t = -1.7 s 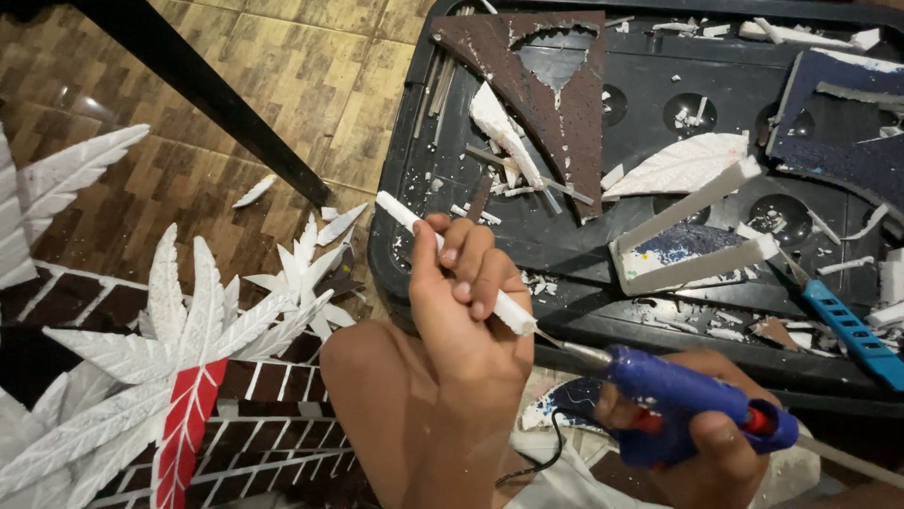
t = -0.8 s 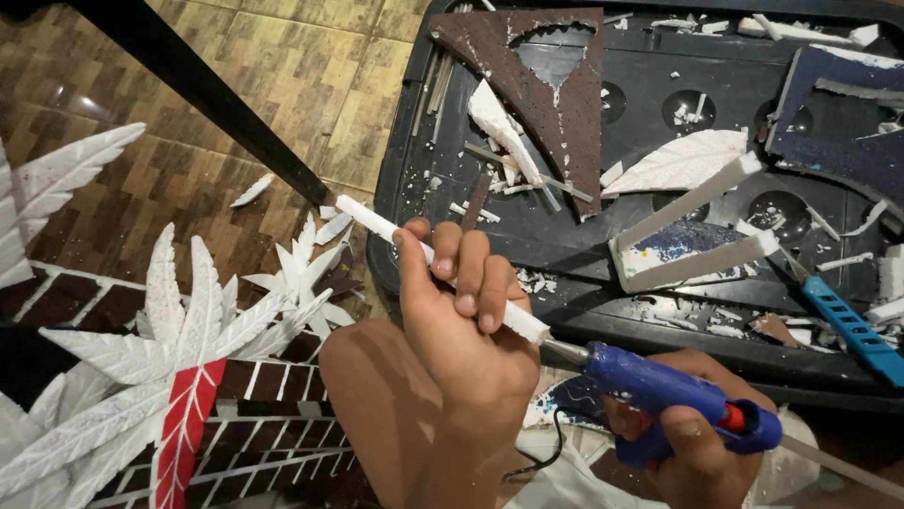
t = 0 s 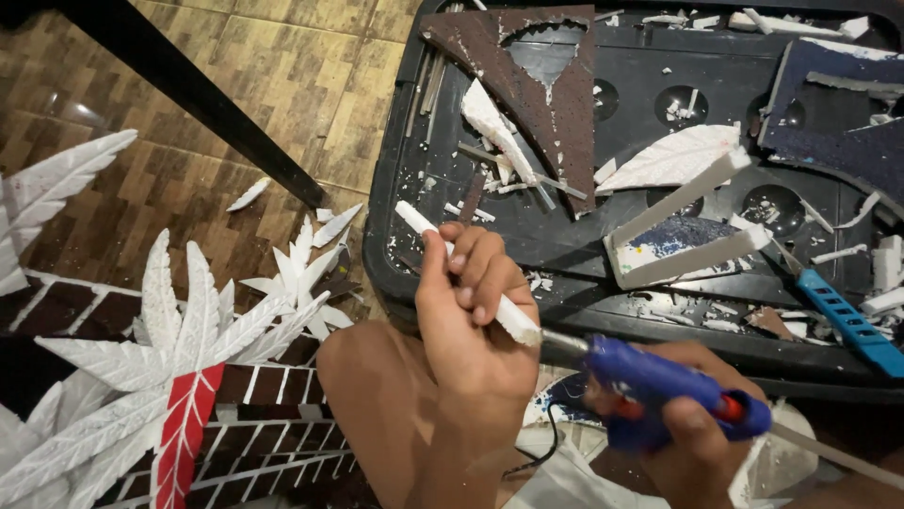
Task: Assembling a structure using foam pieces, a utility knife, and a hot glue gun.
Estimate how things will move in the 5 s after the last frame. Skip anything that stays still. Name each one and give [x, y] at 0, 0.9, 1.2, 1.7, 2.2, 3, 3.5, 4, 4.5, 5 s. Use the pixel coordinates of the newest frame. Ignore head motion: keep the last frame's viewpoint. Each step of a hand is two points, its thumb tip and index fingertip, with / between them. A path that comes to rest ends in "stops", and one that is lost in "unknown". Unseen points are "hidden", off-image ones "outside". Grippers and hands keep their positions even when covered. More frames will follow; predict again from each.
blue hot glue gun: [661, 389] [403, 219] [399, 226] stops
brown and white foam strip: [468, 273] [247, 277] [262, 267] outside outside [897, 172] [876, 172] [868, 158] stops
left hand: [430, 235]/[441, 235] [197, 271]/[232, 258] [231, 263]/[246, 242] [807, 493]/[800, 411] [745, 408]/[774, 380] [693, 282]/[716, 254] [697, 281]/[717, 253] [695, 283]/[713, 255] [691, 286]/[713, 254] [704, 277]/[729, 254]
right hand: [680, 404]/[637, 360] [392, 220]/[408, 220] [414, 251]/[435, 228] outside/[812, 413] outside [845, 180]/[845, 182] [819, 177]/[838, 169] [809, 170]/[827, 162] [800, 172]/[822, 165] [793, 183]/[828, 154]

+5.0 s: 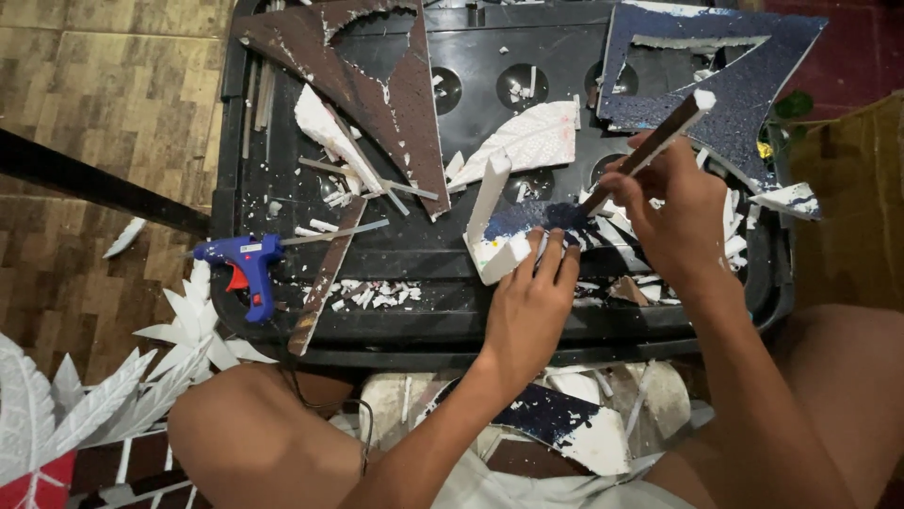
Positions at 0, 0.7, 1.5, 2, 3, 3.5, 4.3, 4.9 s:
blue hot glue gun: [250, 263] [250, 263] [401, 240] [518, 408] [474, 379] [474, 379] [484, 379] [487, 377]
brown and white foam strip: [647, 153] [641, 175] stops
brown and white foam strip: [328, 274] [328, 274] [328, 274] [295, 268] [281, 310] [283, 313] [284, 315] [278, 320]
left hand: [559, 271]/[574, 247] [381, 308]/[389, 302] [369, 365]/[346, 322] [329, 287]/[322, 288] [273, 276]/[311, 292] [275, 281]/[312, 298] [276, 283]/[314, 300] [272, 284]/[311, 321]
right hand: [613, 173]/[634, 141] [662, 228]/[673, 245] [355, 279]/[367, 254] [491, 478]/[463, 438] [469, 401]/[431, 382] [472, 398]/[434, 396] [480, 405]/[440, 374] [484, 405]/[457, 415]

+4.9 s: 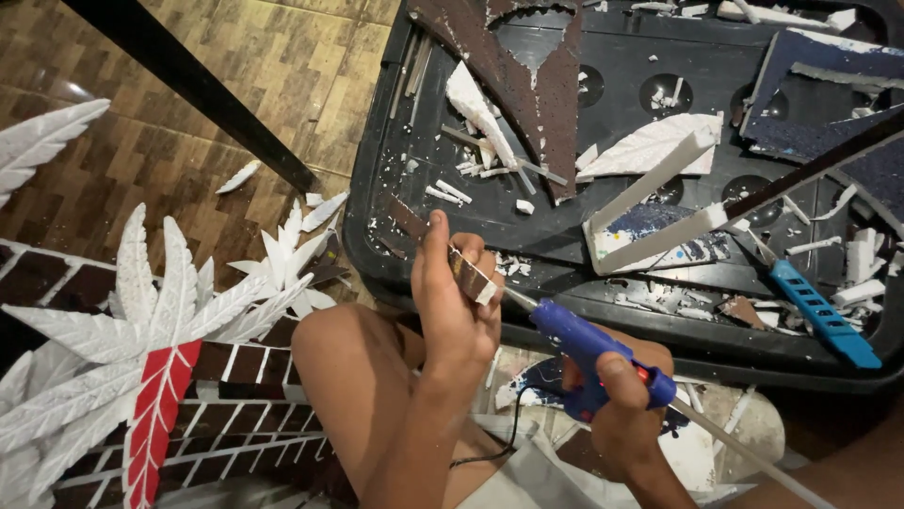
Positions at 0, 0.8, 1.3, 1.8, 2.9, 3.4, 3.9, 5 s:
blue hot glue gun: [596, 351] [593, 360] [586, 362] [580, 364] [588, 361] [587, 362] [592, 361] [593, 346]
brown and white foam strip: [441, 249] [438, 249] [439, 252] [443, 253] [454, 251] [445, 252] [466, 255] [484, 262]
left hand: [432, 220]/[460, 259] [431, 224]/[454, 245] [434, 224]/[459, 262] [435, 227]/[460, 264] [441, 227]/[467, 267] [435, 227]/[463, 266] [459, 228]/[474, 265] [478, 233]/[485, 248]
right hand: [608, 366]/[567, 376] [604, 372]/[555, 374] [590, 372]/[553, 375] [586, 378]/[551, 384] [601, 365]/[561, 379] [595, 372]/[565, 394] [612, 367]/[556, 350] [623, 331]/[572, 333]

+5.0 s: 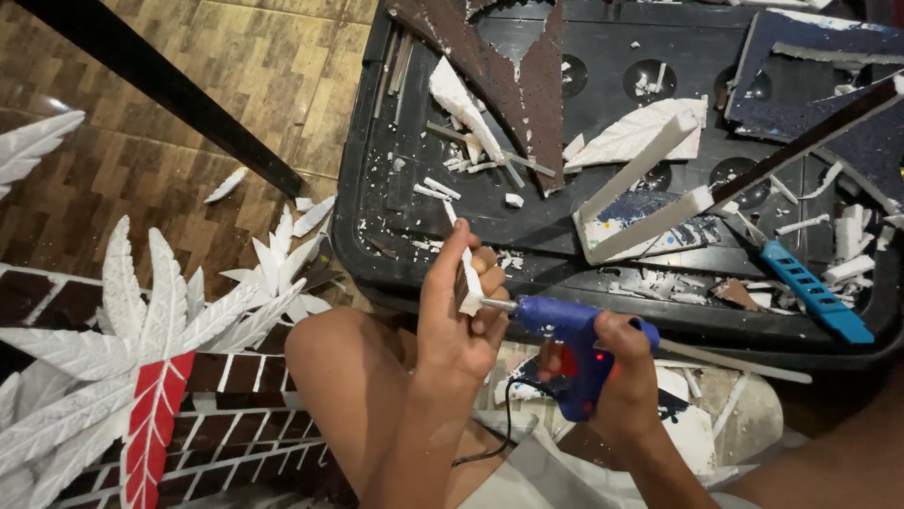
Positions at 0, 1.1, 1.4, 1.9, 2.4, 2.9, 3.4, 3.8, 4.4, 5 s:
blue hot glue gun: [579, 336] [575, 339] [574, 340] [576, 337] [600, 342] [718, 454] [603, 382] stops
brown and white foam strip: [465, 257] [461, 258] [462, 254] [463, 257] [464, 257] [455, 261] [442, 262] stops
left hand: [458, 229]/[467, 243] [459, 228]/[470, 239] [457, 228]/[473, 258] [464, 232]/[469, 266] [465, 236]/[464, 261] [444, 224]/[457, 244] [419, 221]/[444, 253] [422, 221]/[449, 251] [419, 223]/[458, 260] [427, 220]/[454, 270]
right hand: [608, 320]/[558, 325] [597, 297]/[567, 360] [598, 294]/[566, 350] [593, 285]/[566, 358] [625, 287]/[585, 364] [607, 472]/[626, 442] [613, 407]/[579, 405] [608, 396]/[572, 400] [605, 389]/[584, 411] [609, 397]/[579, 408]

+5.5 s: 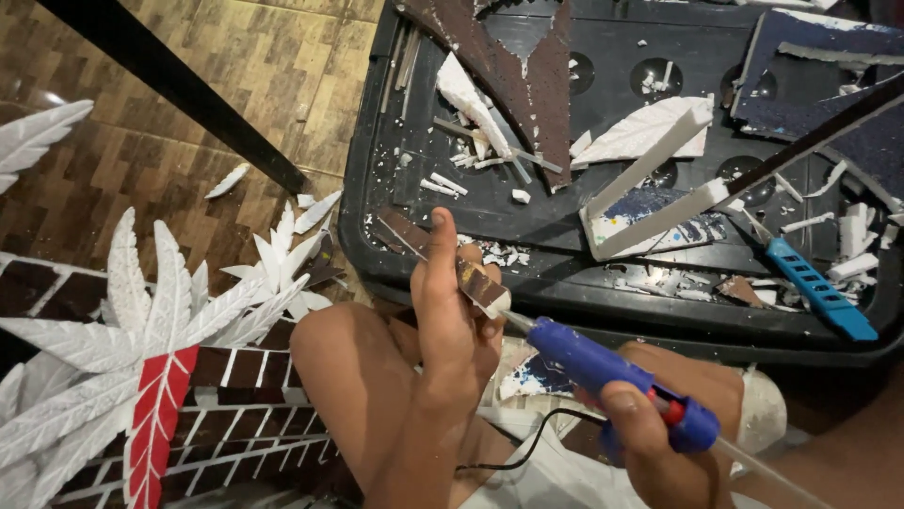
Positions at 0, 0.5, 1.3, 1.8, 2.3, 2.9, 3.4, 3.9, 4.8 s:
blue hot glue gun: [614, 382] [627, 379] [382, 215] stops
brown and white foam strip: [445, 260] [447, 261] [252, 283] [605, 354] outside [866, 200] [852, 196] [840, 195] [818, 194]
left hand: [433, 223]/[455, 283] [430, 220]/[454, 280] [228, 248]/[268, 259] [623, 454]/[568, 420] [878, 431]/[831, 369] [705, 297]/[697, 248] stops
right hand: [618, 390]/[593, 415] [641, 395]/[596, 366] [365, 209]/[378, 235] outside/[623, 365] outside [805, 205]/[838, 205] [791, 202]/[825, 204] [787, 202]/[817, 199] [774, 203]/[805, 203]

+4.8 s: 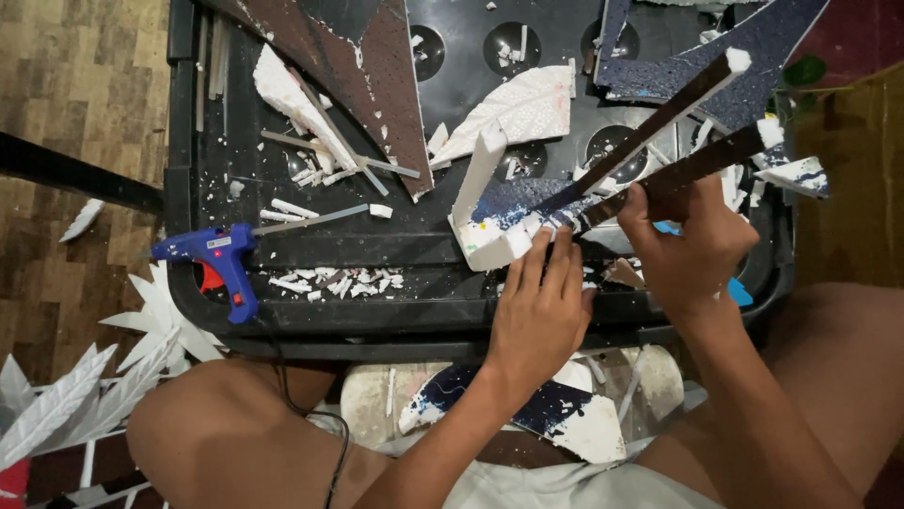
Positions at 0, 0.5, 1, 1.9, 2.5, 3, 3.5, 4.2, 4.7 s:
brown and white foam strip: [657, 124] [657, 124] [657, 124] [576, 129] [590, 136] [456, 132] [488, 118] [486, 115] [493, 109]
brown and white foam strip: [678, 174] [676, 173] [674, 180] [581, 169] [597, 177] [401, 171] [416, 146] [409, 145] [418, 139]
blue and white foam base with white posts: [517, 218] [517, 218] [517, 218] [485, 230] [497, 223] [498, 215] [501, 221] [504, 232] [509, 224]
left hand: [587, 291]/[572, 243] [586, 289]/[574, 244] [596, 288]/[577, 250] [532, 244]/[511, 167] [546, 230]/[523, 175] [502, 266]/[551, 230] [468, 271]/[548, 225] [472, 234]/[435, 230] [476, 231]/[450, 230]
right hand: [639, 188]/[667, 186] [636, 185]/[664, 185] [620, 200]/[650, 198] [777, 204]/[758, 219] [786, 216]/[758, 226] [766, 216]/[739, 226] [694, 241]/[684, 234] [566, 287]/[562, 258] [565, 281]/[562, 256]

